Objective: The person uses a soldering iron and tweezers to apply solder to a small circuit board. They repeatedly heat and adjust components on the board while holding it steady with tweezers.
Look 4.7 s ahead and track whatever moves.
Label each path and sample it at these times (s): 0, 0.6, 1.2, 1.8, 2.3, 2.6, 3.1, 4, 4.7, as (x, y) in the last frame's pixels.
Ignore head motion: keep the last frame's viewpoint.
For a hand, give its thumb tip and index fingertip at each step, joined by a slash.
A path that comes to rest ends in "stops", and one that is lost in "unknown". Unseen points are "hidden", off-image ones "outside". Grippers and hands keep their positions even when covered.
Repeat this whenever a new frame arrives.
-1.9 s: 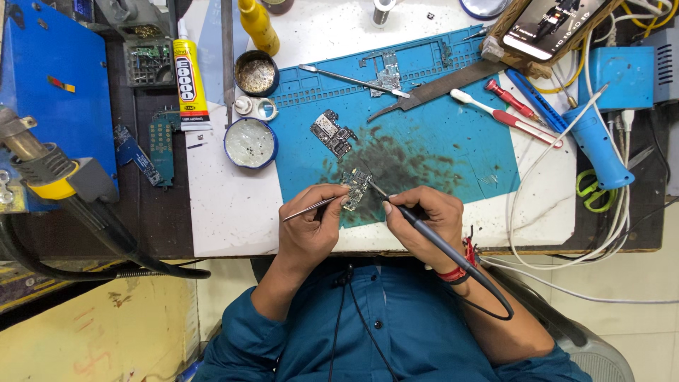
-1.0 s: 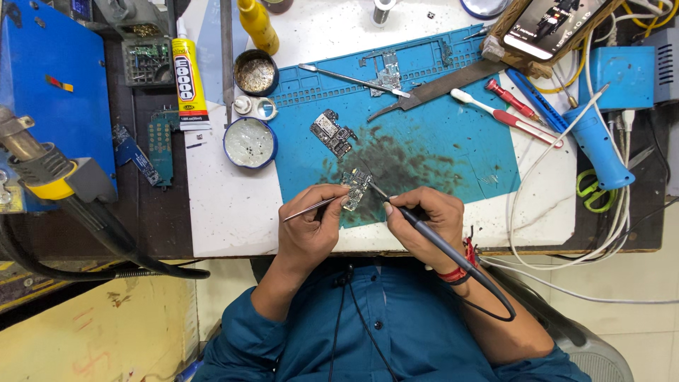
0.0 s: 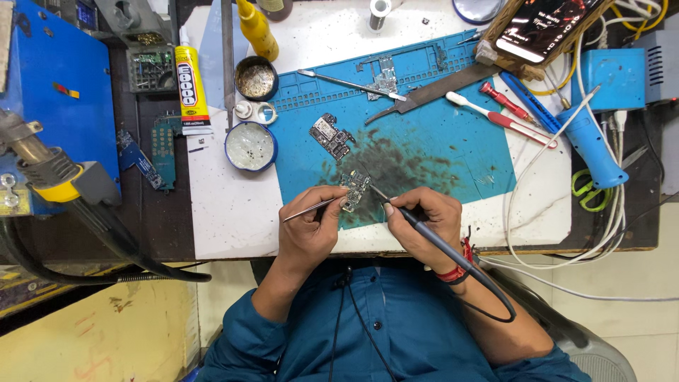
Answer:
soldering iron: (426, 233) (422, 227) (381, 229) (388, 221) (419, 224) (433, 243) (433, 251) stops
metal tweezers: (314, 207) (295, 203) (297, 210) (283, 206) (292, 209) (314, 212) (325, 215) stops
small green circuit board: (355, 190) (354, 196) (351, 205) (353, 186) (359, 192) stops
left hand: (342, 198)/(343, 190) (321, 193)/(317, 181) (320, 196)/(316, 183) (311, 189)/(305, 179) (319, 198)/(314, 187) (343, 205)/(343, 196) (354, 206)/(354, 197) stops
right hand: (390, 206)/(394, 201) (396, 207)/(400, 178) (366, 222)/(359, 185) (355, 208)/(371, 173) (392, 199)/(409, 170) (403, 218)/(406, 205) (396, 223)/(404, 217) (392, 224)/(399, 219) (392, 224)/(398, 218)

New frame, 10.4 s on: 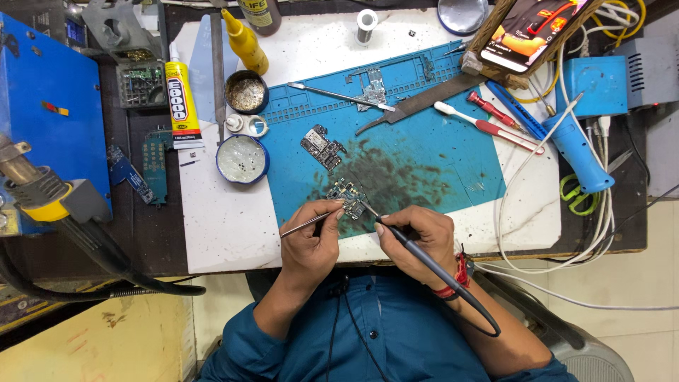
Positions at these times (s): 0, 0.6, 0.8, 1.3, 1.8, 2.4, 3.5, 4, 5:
soldering iron: (419, 253) (417, 252) (417, 251) (417, 252) (417, 252) (416, 252) (418, 251) (418, 252) (377, 241)
metal tweezers: (311, 222) (311, 221) (311, 221) (311, 221) (311, 221) (311, 221) (311, 221) (311, 222) (281, 223)
left hand: (340, 211)/(338, 204) (340, 210)/(338, 204) (341, 210)/(339, 204) (340, 210)/(338, 205) (340, 210)/(338, 204) (339, 209)/(337, 203) (339, 209)/(337, 203) (340, 210)/(338, 204) (301, 214)/(295, 206)
right hand: (380, 227)/(386, 221) (379, 226)/(385, 221) (380, 227)/(385, 221) (379, 226)/(384, 219) (378, 227)/(383, 219) (378, 225)/(384, 219) (380, 226)/(385, 220) (381, 227)/(386, 221) (358, 230)/(345, 191)

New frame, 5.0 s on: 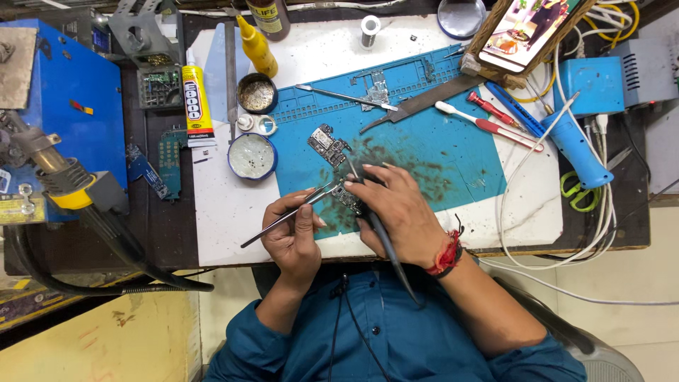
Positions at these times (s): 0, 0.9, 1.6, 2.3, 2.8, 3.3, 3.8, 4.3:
soldering iron: (380, 231) (383, 218) (416, 231) (414, 244) stops
metal tweezers: (289, 215) (295, 217) (308, 213) stops
left hand: (308, 207)/(302, 199) (314, 206)/(308, 198) (334, 204)/(332, 199) stops
right hand: (362, 222)/(349, 183) (356, 210)/(361, 172) (387, 212)/(391, 199) (376, 223)/(380, 217) stops

